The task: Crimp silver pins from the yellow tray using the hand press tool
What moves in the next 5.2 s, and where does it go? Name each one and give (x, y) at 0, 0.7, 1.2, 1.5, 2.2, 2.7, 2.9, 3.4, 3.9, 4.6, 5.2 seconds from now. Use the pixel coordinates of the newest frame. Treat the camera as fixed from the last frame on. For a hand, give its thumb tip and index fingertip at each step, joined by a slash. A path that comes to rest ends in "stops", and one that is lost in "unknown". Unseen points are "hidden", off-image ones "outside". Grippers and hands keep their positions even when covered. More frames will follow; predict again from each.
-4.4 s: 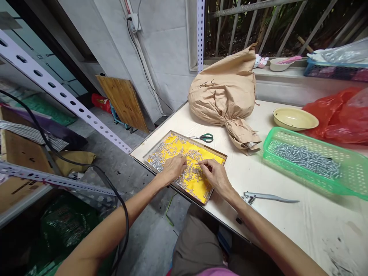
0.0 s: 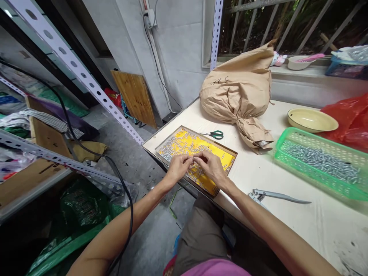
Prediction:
left hand: (194, 159)/(195, 164) (198, 157)/(195, 161) (201, 152)/(201, 154) (203, 155)/(200, 160) (193, 158)/(193, 156) (200, 160)/(200, 162) (200, 161)/(198, 162) (193, 160)/(193, 155) (197, 160)/(200, 156) (202, 162)/(199, 164) (199, 166)/(203, 166)
right hand: (195, 158)/(193, 159) (196, 158)/(195, 161) (199, 148)/(199, 147) (201, 150)/(199, 148) (196, 158)/(196, 159) (200, 156)/(202, 161) (203, 158)/(202, 160) (198, 170)/(195, 169) (200, 161)/(202, 160) (201, 161)/(200, 153) (198, 160)/(197, 160)

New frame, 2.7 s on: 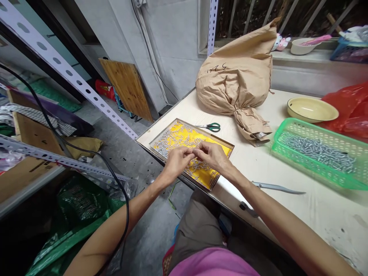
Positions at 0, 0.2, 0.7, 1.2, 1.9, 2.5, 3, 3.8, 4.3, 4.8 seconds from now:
left hand: (195, 155)/(195, 157) (195, 155)/(193, 157) (188, 154)/(188, 150) (192, 154)/(196, 150) (197, 156)/(195, 159) (194, 160)/(198, 160) (200, 152)/(200, 156) (196, 158)/(198, 157) (206, 160)/(205, 162) (215, 152)/(211, 154)
right hand: (194, 150)/(197, 155) (198, 152)/(197, 154) (194, 164)/(191, 163) (195, 156)/(198, 155) (196, 156)/(195, 148) (193, 155)/(192, 154) (201, 147)/(195, 144) (216, 158)/(211, 160) (222, 155)/(217, 154) (210, 147)/(210, 150)

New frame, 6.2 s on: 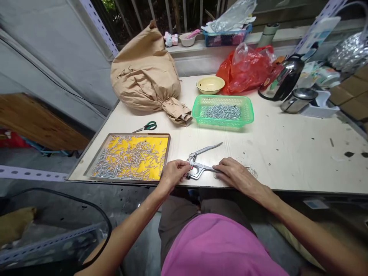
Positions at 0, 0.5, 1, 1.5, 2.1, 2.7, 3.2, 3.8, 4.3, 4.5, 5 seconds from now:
small silver pin: (190, 166) (192, 170) (191, 171) (190, 173) (190, 176) (190, 178) hidden hidden hidden hidden hidden
left hand: (193, 166)/(191, 167) (197, 169)/(190, 173) (196, 170)/(190, 173) (193, 172)/(188, 175) (194, 176)/(190, 179) (191, 175)/(187, 180) (207, 172)/(209, 156) (211, 162)/(206, 162) (225, 179)/(225, 170) (226, 183)/(226, 171) (225, 188)/(226, 172)
right hand: (218, 175)/(214, 171) (221, 171)/(217, 172) (220, 171)/(217, 172) (219, 171)/(217, 172) (213, 176)/(206, 148) (211, 172)/(205, 157) (216, 176)/(213, 155) (212, 160)/(215, 163) (213, 147)/(215, 149) (211, 145)/(212, 146) (189, 175)/(189, 177)

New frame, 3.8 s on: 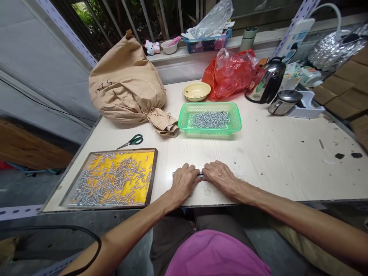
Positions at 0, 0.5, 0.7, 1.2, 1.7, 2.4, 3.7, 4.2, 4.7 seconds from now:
silver hand press pliers: (199, 176) (189, 180) (190, 179) (191, 183) (188, 187) (190, 182) (194, 175) stops
left hand: (202, 178)/(197, 177) (217, 198)/(217, 186) (218, 202)/(218, 188) (218, 206)/(218, 187) (138, 173)/(142, 173) (134, 166)/(137, 166) (187, 188)/(183, 194) (188, 191)/(184, 198) (186, 190)/(184, 200)
right hand: (203, 176)/(206, 178) (203, 161)/(205, 162) (200, 159)/(202, 160) (179, 194)/(179, 197) (207, 117)/(205, 112) (209, 188)/(204, 188) (213, 178)/(210, 180) (205, 183)/(194, 157) (204, 180)/(201, 167)

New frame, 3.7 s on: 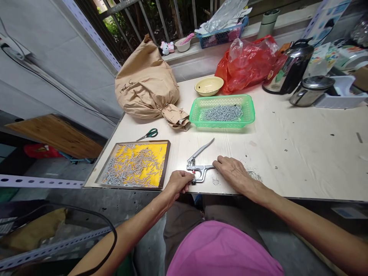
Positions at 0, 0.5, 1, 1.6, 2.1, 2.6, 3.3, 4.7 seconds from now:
silver hand press pliers: (203, 165) (203, 166) (202, 166) (207, 165) (208, 163) (198, 171) (199, 175) (202, 169)
small silver pin: (194, 177) (194, 180) (194, 181) hidden hidden hidden (189, 120) hidden
left hand: (196, 175)/(192, 180) (196, 178)/(193, 184) (195, 177)/(192, 186) (209, 170)/(208, 162) (211, 171)/(211, 160) (228, 193)/(228, 177) (191, 170)/(194, 163) (194, 175)/(191, 179)
right hand: (222, 168)/(218, 170) (214, 173)/(204, 148) (212, 170)/(210, 157) (214, 168)/(213, 162) (212, 163)/(211, 157) (203, 160)/(201, 161) (190, 123)/(189, 121) (218, 172)/(218, 175)

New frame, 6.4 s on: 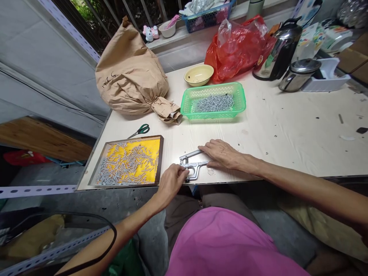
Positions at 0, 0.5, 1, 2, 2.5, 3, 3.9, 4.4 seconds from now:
silver hand press pliers: (196, 162) (203, 159) (203, 159) (199, 163) (199, 162) (198, 164) (196, 169) (196, 165)
left hand: (190, 171)/(187, 173) (205, 168)/(205, 153) (204, 162)/(203, 158) (221, 184)/(220, 170) (221, 186)/(219, 176) unknown
right hand: (208, 164)/(201, 150) (211, 168)/(208, 153) (208, 159)/(210, 158) (184, 176)/(186, 177) (184, 177)/(185, 181) (184, 178)/(184, 183) (207, 106)/(204, 100) (207, 172)/(202, 171)

